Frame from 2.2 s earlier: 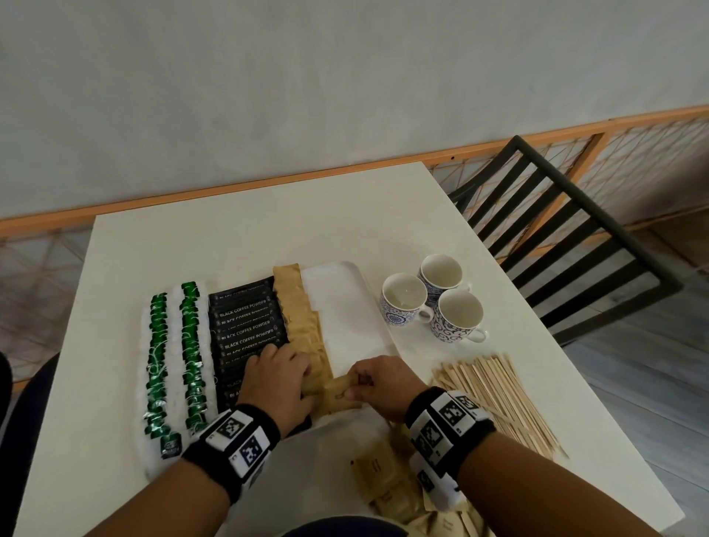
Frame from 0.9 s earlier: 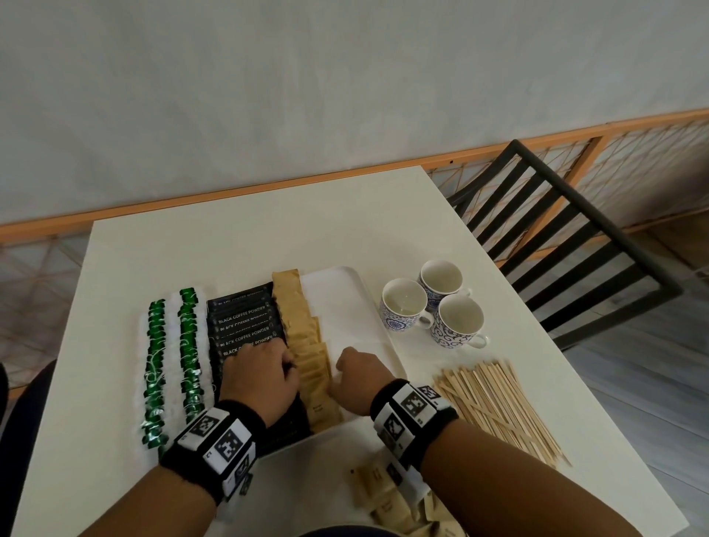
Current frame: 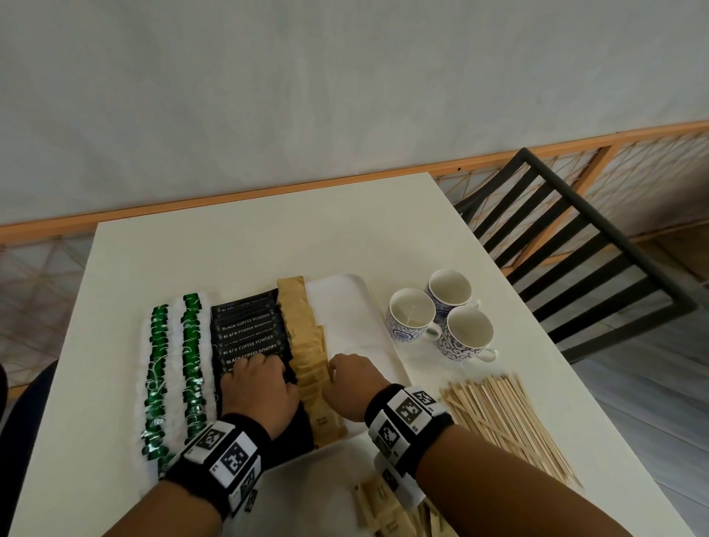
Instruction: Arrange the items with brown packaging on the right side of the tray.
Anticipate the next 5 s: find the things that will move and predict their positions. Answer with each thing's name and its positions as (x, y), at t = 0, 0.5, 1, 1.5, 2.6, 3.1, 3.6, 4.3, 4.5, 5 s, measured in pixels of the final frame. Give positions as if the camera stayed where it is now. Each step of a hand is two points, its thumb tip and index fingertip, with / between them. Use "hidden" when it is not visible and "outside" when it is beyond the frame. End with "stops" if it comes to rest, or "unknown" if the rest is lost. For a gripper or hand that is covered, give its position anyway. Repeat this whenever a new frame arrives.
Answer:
brown paper sachet: hidden hidden hidden hidden hidden (349, 490) (302, 473) (260, 412) (257, 395) (267, 385)
brown paper sachet: hidden hidden hidden hidden hidden hidden (368, 515) (329, 298) (319, 293) (315, 289)
left hand: (292, 373)/(285, 364) (294, 365)/(287, 349) (295, 365)/(289, 344) (295, 348)/(291, 310) (308, 475)/(317, 473) (355, 503)/(342, 514) (305, 477)/(313, 448) (260, 409)/(265, 386) (258, 390)/(260, 372) (268, 383)/(268, 360)
right hand: (328, 377)/(332, 372) (323, 344)/(331, 329) (318, 340)/(317, 319) (317, 328)/(315, 314) (388, 499)/(378, 464) (373, 515)/(376, 477) (376, 526)/(372, 496) (342, 295)/(337, 288) (333, 291)/(322, 279) (332, 286)/(323, 268)

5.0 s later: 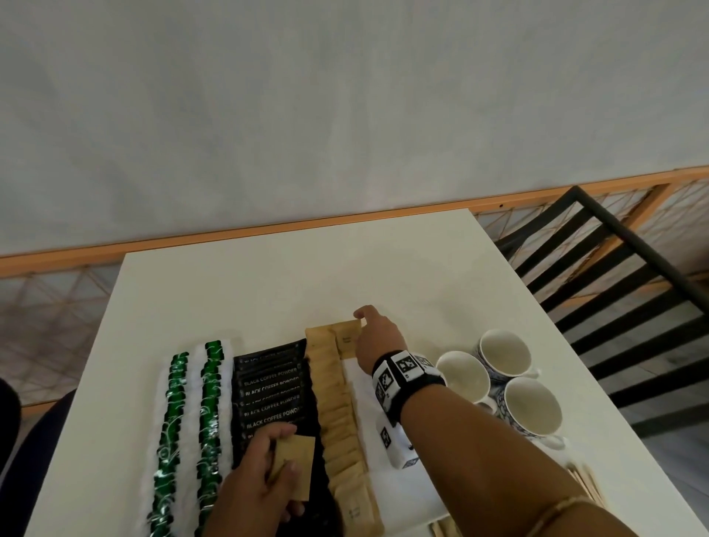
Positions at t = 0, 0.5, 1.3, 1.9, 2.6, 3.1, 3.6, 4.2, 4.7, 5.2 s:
brown paper sachet: (292, 465) (301, 414) (351, 347) stops
brown paper sachet: hidden hidden hidden hidden hidden hidden hidden outside outside (366, 361)
brown paper sachet: hidden hidden hidden hidden hidden hidden hidden (334, 536) (310, 493) (298, 481)
left hand: (294, 461)/(296, 432) (298, 421)/(281, 379) (299, 449)/(284, 405) (300, 453)/(290, 414) outside/(449, 520) outside/(459, 525) outside outside (313, 519)/(321, 449) (302, 495)/(292, 465)
right hand: (366, 337)/(356, 315) (304, 402)/(319, 408) (349, 344)/(368, 339) (359, 348)/(370, 339) outside/(460, 524) outside outside outside outside (373, 361)/(375, 363)

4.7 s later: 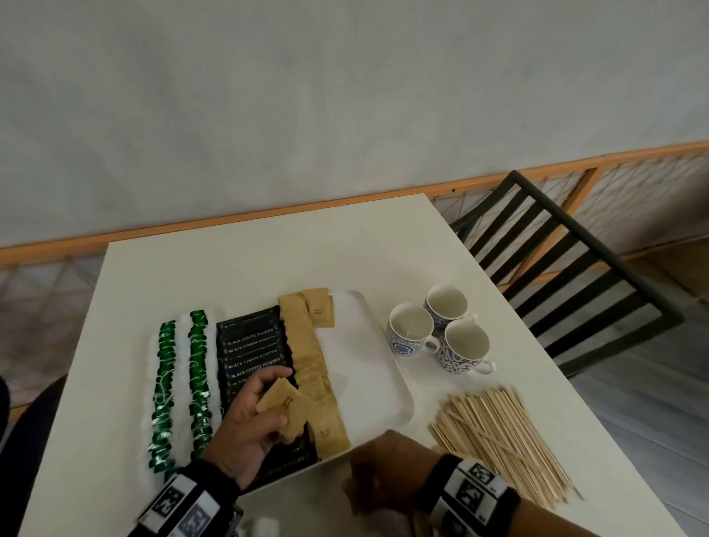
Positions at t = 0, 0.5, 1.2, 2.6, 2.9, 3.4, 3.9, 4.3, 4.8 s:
brown paper sachet: (353, 492) (333, 318) (322, 317) hidden hidden hidden hidden hidden hidden
brown paper sachet: (285, 407) (276, 407) (277, 409) (326, 326) stops
left hand: (287, 422)/(292, 375) (279, 414)/(270, 395) (280, 414)/(273, 397) (275, 387)/(272, 378) (278, 394)/(274, 383) (298, 419)/(305, 416) (389, 525)/(389, 507) outside/(405, 517) outside/(419, 525)
right hand: (347, 497)/(360, 483) (339, 317)/(341, 321) (325, 310)/(333, 306) (325, 321)/(338, 323) (333, 320)/(341, 318) (346, 361)/(352, 361) (429, 513)/(416, 460) (426, 515)/(419, 464) (426, 473)/(420, 464)

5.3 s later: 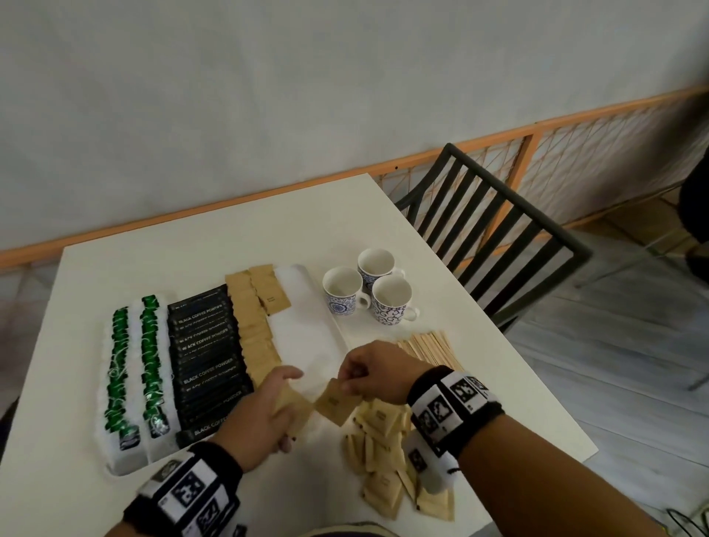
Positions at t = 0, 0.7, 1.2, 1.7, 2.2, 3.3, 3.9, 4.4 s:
brown paper sachet: (337, 402) (274, 337) (278, 301) (277, 308) (262, 301) hidden hidden hidden
brown paper sachet: (292, 411) (275, 359) (234, 349) (229, 349) (233, 338) (279, 318) stops
left hand: (296, 405)/(308, 388) (268, 353)/(271, 366) (228, 350)/(240, 335) (228, 353)/(235, 333) (230, 347)/(228, 324) (228, 335)/(241, 345) (229, 339)/(240, 349) (278, 379)/(275, 393)
right hand: (345, 387)/(342, 384) (275, 335)/(281, 338) (289, 298)/(293, 304) (288, 301)/(294, 301) (256, 294)/(267, 304) (279, 312)/(289, 323) (276, 313)/(296, 305) (315, 346)/(322, 342)

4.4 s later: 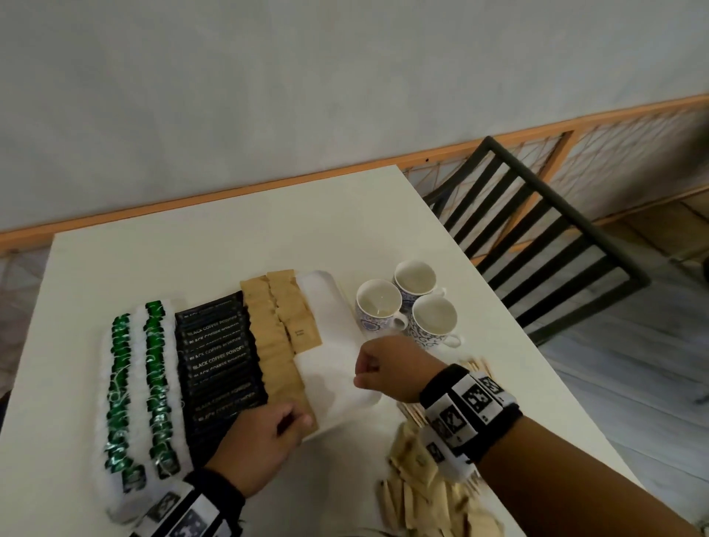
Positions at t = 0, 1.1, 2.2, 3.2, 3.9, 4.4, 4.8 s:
brown paper sachet: hidden hidden (398, 422) (271, 391) (287, 378) (310, 344) (306, 341)
brown paper sachet: hidden hidden hidden (243, 384) (240, 367) stops
brown paper sachet: hidden hidden (377, 456) (251, 433) (224, 357) (218, 351) (214, 355)
left hand: (310, 419)/(306, 437) (407, 489)/(388, 453) (373, 460)/(376, 467) (262, 402)/(269, 390) (251, 375)/(237, 378) (250, 370)/(231, 373) (249, 371)/(225, 377)
right hand: (352, 381)/(359, 375) (419, 453)/(409, 427) (404, 432)/(402, 407) (255, 365)/(265, 375) (297, 357)/(298, 366) (314, 349)/(310, 335) (321, 343)/(309, 321)

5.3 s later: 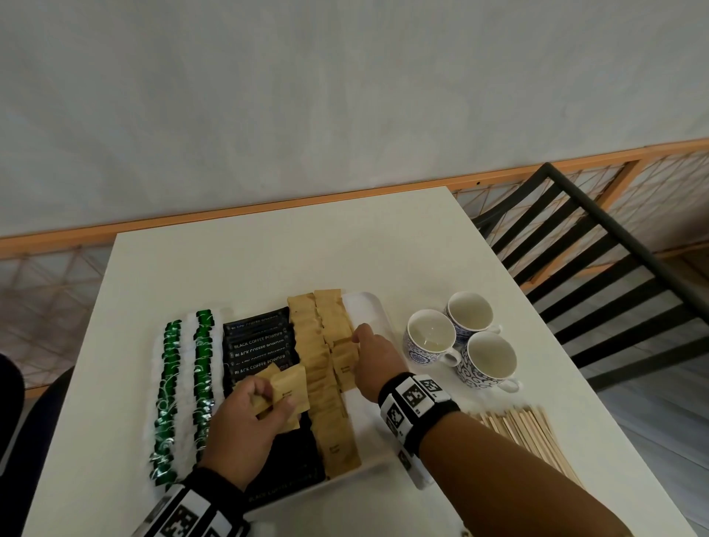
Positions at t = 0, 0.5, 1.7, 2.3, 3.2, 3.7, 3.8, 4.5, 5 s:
brown paper sachet: (290, 389) (304, 386) (348, 379) (349, 366) hidden hidden hidden hidden hidden
brown paper sachet: (287, 419) (290, 410) (284, 389) (320, 403) (359, 389) stops
brown paper sachet: (266, 376) (296, 422) (302, 417) (319, 448) (306, 446) (306, 444) (307, 437) (363, 407) (358, 405)
left hand: (293, 399)/(275, 405) (296, 385)/(295, 394) (290, 404)/(289, 375) (324, 412)/(327, 395) (308, 419)/(311, 406) (306, 417)/(310, 406) (305, 416)/(310, 402) (310, 427)/(311, 408) (302, 427)/(305, 412)
right hand: (362, 363)/(354, 337) (311, 369)/(327, 382) (339, 362)/(355, 363) (319, 407)/(333, 411) (363, 371)/(370, 368) (370, 371)/(373, 374) (368, 373)/(373, 374) (363, 406)/(379, 408) (362, 397)/(376, 395)

